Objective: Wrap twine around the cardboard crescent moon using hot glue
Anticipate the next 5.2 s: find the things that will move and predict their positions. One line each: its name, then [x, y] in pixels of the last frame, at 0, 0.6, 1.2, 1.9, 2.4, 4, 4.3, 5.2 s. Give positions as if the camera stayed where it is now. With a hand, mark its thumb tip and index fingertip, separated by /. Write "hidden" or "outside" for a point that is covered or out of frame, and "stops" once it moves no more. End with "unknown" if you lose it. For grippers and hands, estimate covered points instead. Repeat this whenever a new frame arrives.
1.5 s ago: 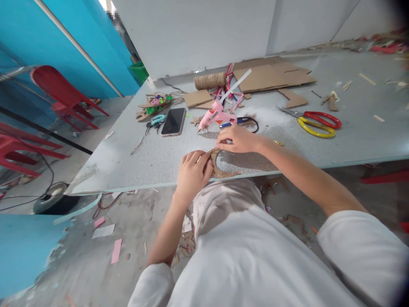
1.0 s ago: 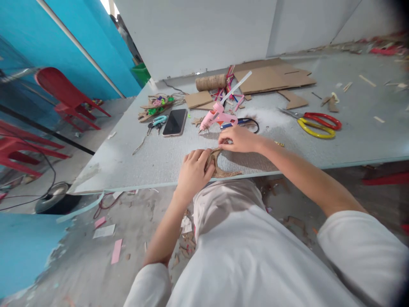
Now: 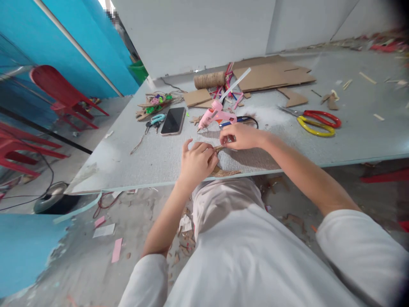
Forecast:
twine-covered cardboard crescent moon: [219, 171] [219, 170] [217, 169] [216, 167] [215, 165] [214, 168] [206, 151] [220, 137]
scissors with red and yellow handles: [311, 119] [311, 119] [311, 119] [311, 119] [311, 119] hidden [299, 123] [278, 109]
strand of jute twine: hidden hidden hidden hidden hidden [247, 147] [246, 140] [271, 19]
left hand: [215, 152]/[216, 155] [217, 153]/[219, 152] [219, 150]/[219, 150] [219, 146]/[218, 148] [222, 144]/[219, 146] [222, 146]/[221, 144] [215, 120]/[216, 115] [213, 81]/[217, 71]

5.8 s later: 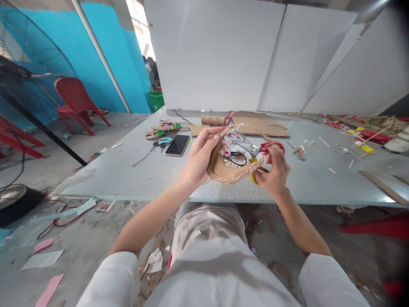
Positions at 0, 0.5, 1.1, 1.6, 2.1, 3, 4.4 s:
twine-covered cardboard crescent moon: [224, 172] [226, 172] [230, 164] [237, 164] [234, 169] [234, 174] [204, 174]
scissors with red and yellow handles: [258, 154] [257, 155] [253, 155] [251, 157] [252, 158] [251, 160] [284, 168]
left hand: [220, 135]/[223, 130] [222, 138]/[224, 134] [224, 137]/[223, 135] [225, 141]/[226, 135] [225, 141]/[225, 140] [226, 145]/[225, 144] [205, 151]/[211, 149]
right hand: [251, 164]/[261, 146] [254, 163]/[263, 149] [251, 162]/[259, 152] [251, 164]/[255, 156] [252, 165]/[255, 159] [251, 166]/[253, 157] [281, 169]/[289, 171]

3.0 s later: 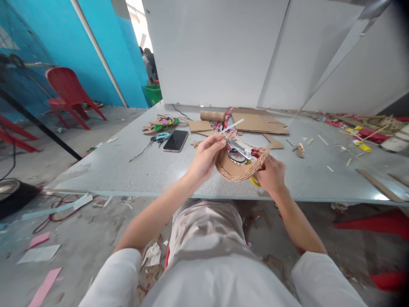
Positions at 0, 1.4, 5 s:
twine-covered cardboard crescent moon: [233, 171] [203, 170] [199, 177]
scissors with red and yellow handles: [251, 157] [282, 166] [280, 165]
left hand: [226, 141]/[224, 140] [204, 147]/[210, 145] [193, 195]/[190, 180]
right hand: [250, 163]/[252, 154] [280, 166]/[288, 168] unknown

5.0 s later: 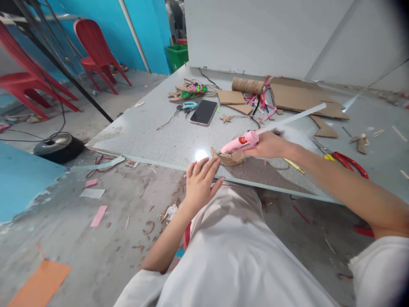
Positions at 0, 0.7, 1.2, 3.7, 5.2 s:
twine-covered cardboard crescent moon: [231, 159] [231, 159] [231, 159] [231, 168] [229, 165]
pink hot glue gun: hidden [246, 143] [245, 142] hidden [250, 118]
left hand: [222, 178]/[221, 160] [223, 177]/[221, 160] [223, 177]/[221, 160] [220, 167]/[218, 158] [223, 175]/[223, 161]

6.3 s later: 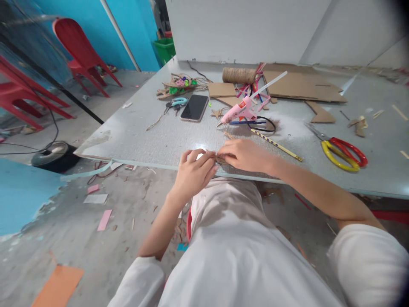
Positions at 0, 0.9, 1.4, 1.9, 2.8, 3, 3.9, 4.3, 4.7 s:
twine-covered cardboard crescent moon: [221, 159] [224, 162] [224, 165] [225, 167] [234, 166] stops
pink hot glue gun: [240, 109] [240, 109] [240, 109] [240, 109] [239, 111] [240, 111] [264, 153] [254, 157] [251, 156]
left hand: [216, 167]/[217, 162] [215, 164]/[218, 158] [214, 156]/[217, 151] [216, 161]/[217, 156] [215, 168]/[215, 170] [212, 171]/[213, 179] [219, 165]/[229, 158] stops
right hand: [224, 156]/[219, 160] [229, 156]/[223, 161] [227, 160]/[222, 165] [231, 162]/[226, 165] [245, 125]/[242, 115] [239, 122]/[238, 115] [261, 158]/[271, 157] [252, 159]/[262, 160] [250, 158]/[263, 158]

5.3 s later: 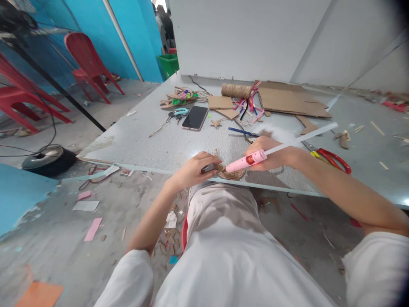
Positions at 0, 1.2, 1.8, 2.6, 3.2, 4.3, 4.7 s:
twine-covered cardboard crescent moon: [230, 174] [232, 172] [231, 172] [227, 173] [226, 173] [225, 169] [225, 167]
pink hot glue gun: [249, 160] [247, 120] [239, 124] stops
strand of jute twine: hidden hidden [218, 178] [224, 168] [225, 167] hidden hidden
left hand: [217, 170]/[223, 165] [216, 170]/[222, 147] [209, 172]/[214, 158] [218, 174]/[221, 170] [218, 175]/[222, 170] [217, 162]/[225, 161] [219, 172]/[220, 168]
right hand: [250, 165]/[259, 163] [242, 132]/[250, 129] [241, 139]/[244, 127] [228, 168]/[227, 170] [232, 168]/[226, 166] [231, 172]/[229, 174] [229, 171]/[226, 173]

